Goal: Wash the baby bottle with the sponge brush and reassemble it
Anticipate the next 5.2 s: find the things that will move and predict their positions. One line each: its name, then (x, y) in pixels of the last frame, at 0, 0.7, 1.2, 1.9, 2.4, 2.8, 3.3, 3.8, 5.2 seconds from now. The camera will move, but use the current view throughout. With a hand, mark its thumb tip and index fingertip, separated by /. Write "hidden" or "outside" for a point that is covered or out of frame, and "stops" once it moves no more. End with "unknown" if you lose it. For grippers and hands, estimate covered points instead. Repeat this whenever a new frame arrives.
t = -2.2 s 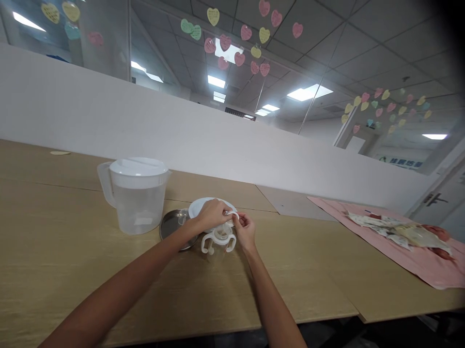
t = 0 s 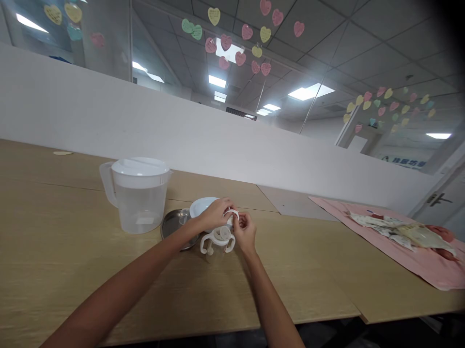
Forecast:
white collar with nipple and straw: (232, 215) (235, 213) (234, 213) (237, 212) (227, 230) (224, 231) stops
left hand: (231, 212)/(237, 212) (236, 210)/(240, 209) (234, 211)/(239, 209) (228, 210)/(237, 196) (215, 251)/(231, 224) (216, 250)/(231, 227) (221, 244)/(234, 213) (229, 233)/(222, 231) (231, 243)/(234, 221)
right hand: (235, 215)/(235, 217) (237, 214)/(237, 211) (236, 215)/(237, 213) (243, 214)/(239, 207) (234, 241)/(230, 223) (230, 240)/(223, 223) (231, 240)/(228, 220) (226, 252)/(222, 221) (226, 250)/(221, 224)

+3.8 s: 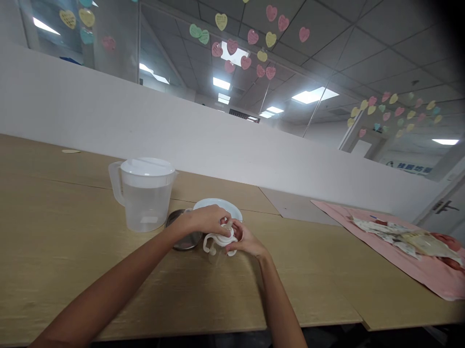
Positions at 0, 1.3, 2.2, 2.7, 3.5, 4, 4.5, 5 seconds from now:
clear dome bottle cap: hidden hidden hidden (185, 220) (221, 223) stops
left hand: (231, 234)/(224, 232) (232, 244)/(236, 222) (218, 243)/(237, 220) (188, 220)/(195, 210) (223, 234)/(229, 223) (222, 238)/(228, 222) (213, 234)/(230, 197) (218, 241)/(230, 224)
right hand: (227, 252)/(224, 222) (227, 250)/(222, 224) (220, 254)/(215, 227) (219, 255)/(217, 229) (219, 254)/(216, 231) (220, 254)/(216, 237) (239, 229)/(232, 216) (213, 245)/(224, 223)

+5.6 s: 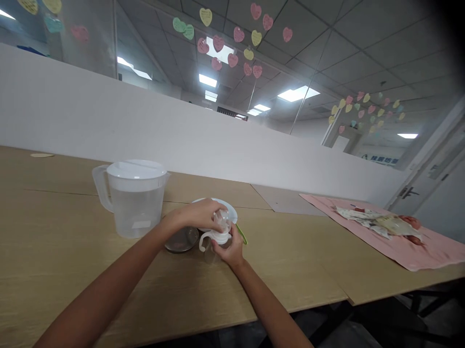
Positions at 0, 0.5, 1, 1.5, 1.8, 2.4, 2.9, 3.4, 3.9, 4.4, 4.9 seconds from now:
white collar with nipple and straw: (222, 233) (221, 228) (221, 228) (222, 227) (222, 229) (222, 227) (222, 219) (221, 197) (222, 192) (210, 183) (216, 195)
clear dome bottle cap: (222, 219) (212, 220) (210, 222) hidden hidden hidden hidden hidden hidden hidden hidden
left hand: (222, 230)/(228, 216) (203, 219)/(216, 212) (208, 224)/(216, 225) (217, 224)/(230, 212) (217, 235)/(230, 220) (224, 217)/(222, 218) (227, 202)/(213, 210) (220, 186)/(218, 190) (220, 183)/(219, 185) (206, 174)/(206, 177) (214, 185)/(213, 187)
right hand: (213, 242)/(224, 222) (214, 240)/(225, 221) (214, 240)/(224, 221) (214, 239)/(225, 219) (213, 240)/(225, 224) (212, 239)/(227, 220) (212, 239)/(227, 219) (210, 240)/(226, 220) (224, 231)/(228, 211) (239, 219)/(231, 213) (233, 218)/(223, 215)

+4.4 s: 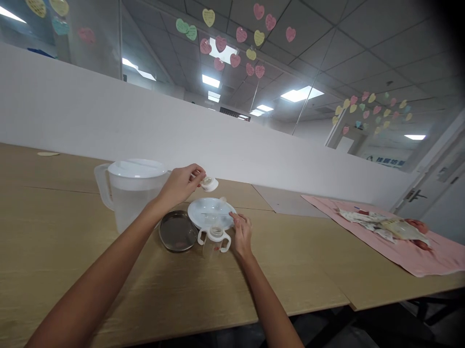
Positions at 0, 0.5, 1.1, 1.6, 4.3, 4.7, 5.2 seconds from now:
white collar with nipple and straw: (209, 183) (215, 195) (222, 206) (235, 222) (218, 221) stops
clear pitcher with white lid: (137, 196) (137, 196) (137, 196) (137, 196) hidden (177, 187) (177, 186)
left hand: (205, 174)/(205, 176) (213, 185)/(212, 187) (222, 196)/(223, 198) (239, 216)/(239, 216) unknown
right hand: (238, 219)/(230, 214) (232, 218)/(223, 216) (235, 219)/(232, 210) (231, 225)/(236, 213) (228, 222)/(230, 218) stops

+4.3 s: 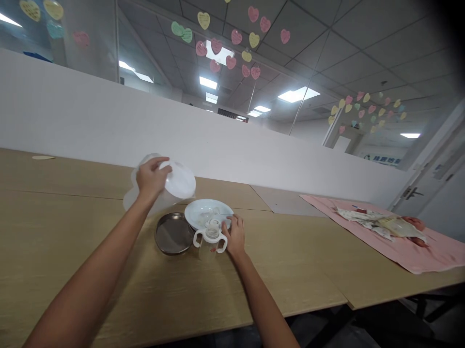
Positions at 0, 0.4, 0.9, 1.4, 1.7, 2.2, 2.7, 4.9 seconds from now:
clear pitcher with white lid: hidden (171, 188) (171, 187) (172, 187) (173, 187) (182, 198) (175, 196) hidden
right hand: (225, 223)/(226, 219) (225, 222)/(232, 212) (224, 222)/(233, 213) (223, 223)/(233, 211) (223, 223)/(232, 211) (223, 223)/(232, 212) (223, 223)/(232, 212) (234, 219)/(239, 213)

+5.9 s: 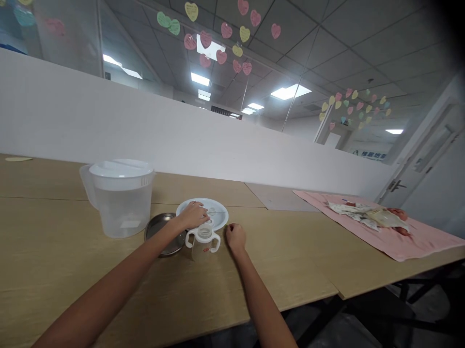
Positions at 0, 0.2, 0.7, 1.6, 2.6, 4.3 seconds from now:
clear dome bottle cap: (201, 208) (202, 205) (205, 198) (208, 198) (207, 191) hidden
yellow sponge brush with green handle: (229, 216) (229, 212) (228, 201) (222, 201) (225, 199) (214, 208)
left hand: (209, 218)/(206, 222) (210, 216)/(206, 219) (206, 200)/(209, 198) (209, 198)/(210, 201) (210, 191)/(210, 191) unknown
right hand: (229, 227)/(226, 230) (233, 227)/(227, 230) (239, 219)/(234, 219) (231, 221)/(226, 219) (232, 219)/(228, 219) (226, 222)/(225, 221)

